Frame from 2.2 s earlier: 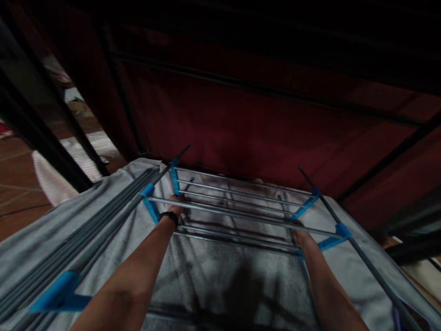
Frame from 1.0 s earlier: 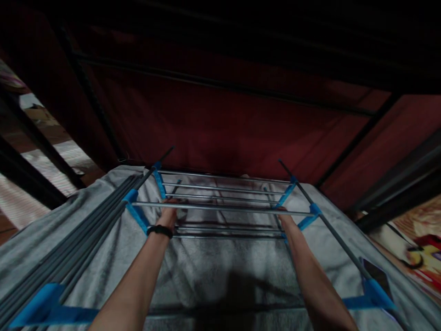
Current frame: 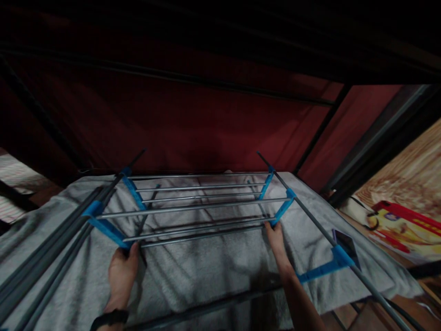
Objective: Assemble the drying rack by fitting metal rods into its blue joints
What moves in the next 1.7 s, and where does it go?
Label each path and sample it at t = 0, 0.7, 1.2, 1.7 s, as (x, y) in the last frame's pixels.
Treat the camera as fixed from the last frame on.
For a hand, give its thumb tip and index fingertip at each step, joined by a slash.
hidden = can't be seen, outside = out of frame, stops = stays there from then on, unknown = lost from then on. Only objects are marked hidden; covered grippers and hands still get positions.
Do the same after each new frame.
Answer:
metal drying rack with blue joints: (210, 225) (203, 232) (208, 230) (205, 227)
left hand: (138, 243)/(130, 253) (133, 249)/(135, 250) (131, 249)/(126, 241) (126, 246)/(124, 237)

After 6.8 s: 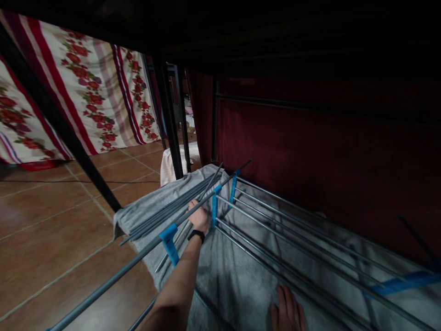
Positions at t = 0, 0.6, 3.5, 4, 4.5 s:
gray metal rod: (196, 207) (201, 205) hidden hidden (201, 170)
right hand: (276, 305)/(275, 291) (277, 305)/(276, 290) (277, 312)/(270, 295) (277, 307)/(273, 288) (276, 302)/(276, 282)

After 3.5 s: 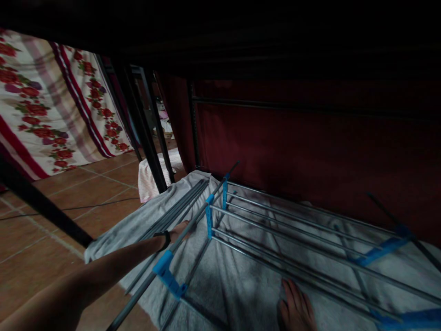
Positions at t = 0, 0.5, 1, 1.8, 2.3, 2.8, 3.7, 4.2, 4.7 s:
gray metal rod: hidden hidden (188, 180) (230, 203) (275, 251) (259, 260) (277, 303) (273, 291) (276, 299)
right hand: (287, 309)/(277, 294) (285, 304)/(278, 285) (284, 299)/(280, 279) (283, 298)/(280, 277) (334, 323)/(333, 314) outside outside outside unknown

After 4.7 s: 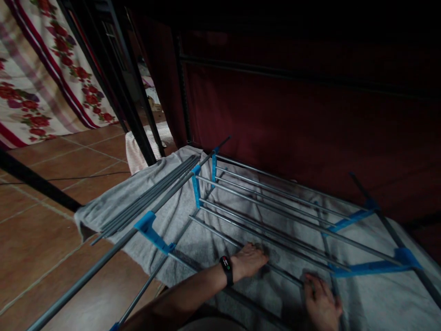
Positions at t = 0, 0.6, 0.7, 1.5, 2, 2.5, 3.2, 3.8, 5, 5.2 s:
gray metal rod: (253, 257) (249, 252) (250, 252) (245, 247) (253, 241) (256, 237) (258, 237) (261, 231) (257, 223) (258, 222)
left hand: (260, 267)/(264, 267) (251, 256)/(254, 257) (245, 251)/(248, 252) (228, 242)/(236, 242) (235, 238)/(240, 238) (241, 236)/(243, 235) (241, 236)/(246, 234) (242, 228)/(248, 228) (247, 219)/(252, 217) (247, 219)/(253, 216)

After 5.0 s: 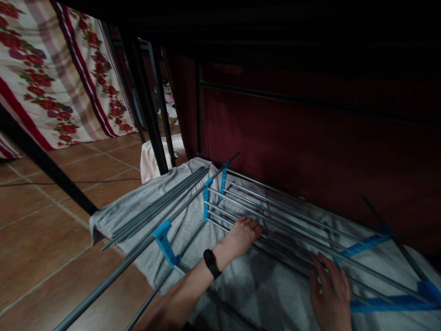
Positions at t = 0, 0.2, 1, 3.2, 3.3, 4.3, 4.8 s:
metal drying rack with blue joints: (265, 239) (265, 239) (258, 232) (255, 230) (255, 231) (259, 237) (259, 239)
gray metal rod: (265, 240) (266, 239) (257, 232) (254, 229) (255, 230) (260, 235) (260, 236)
left hand: (255, 234)/(261, 233) (255, 234)/(261, 232) (199, 194)/(207, 199) (202, 186)/(208, 194) stops
right hand: (312, 277)/(312, 258) (305, 272)/(298, 254) (300, 261)/(293, 248) (211, 206)/(208, 205) (211, 206)/(208, 205) (212, 206)/(209, 202) (213, 204)/(210, 200)

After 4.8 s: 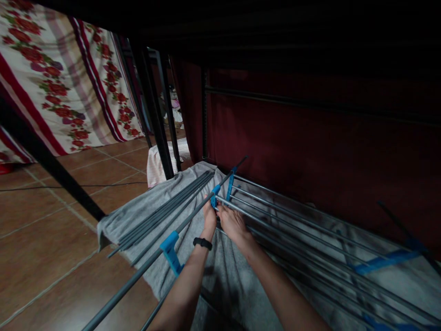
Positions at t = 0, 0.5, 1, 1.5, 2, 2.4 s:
metal drying rack with blue joints: (269, 248) (277, 249) (281, 246) (286, 247) (292, 250) (292, 250)
gray metal rod: (270, 246) (279, 248) (280, 243) (290, 247) (285, 242) (295, 245)
right hand: (220, 212)/(217, 207) (245, 229)/(245, 227) (246, 226)/(246, 229) (295, 257)/(294, 243) (416, 292)/(406, 287) (419, 291)/(413, 294)

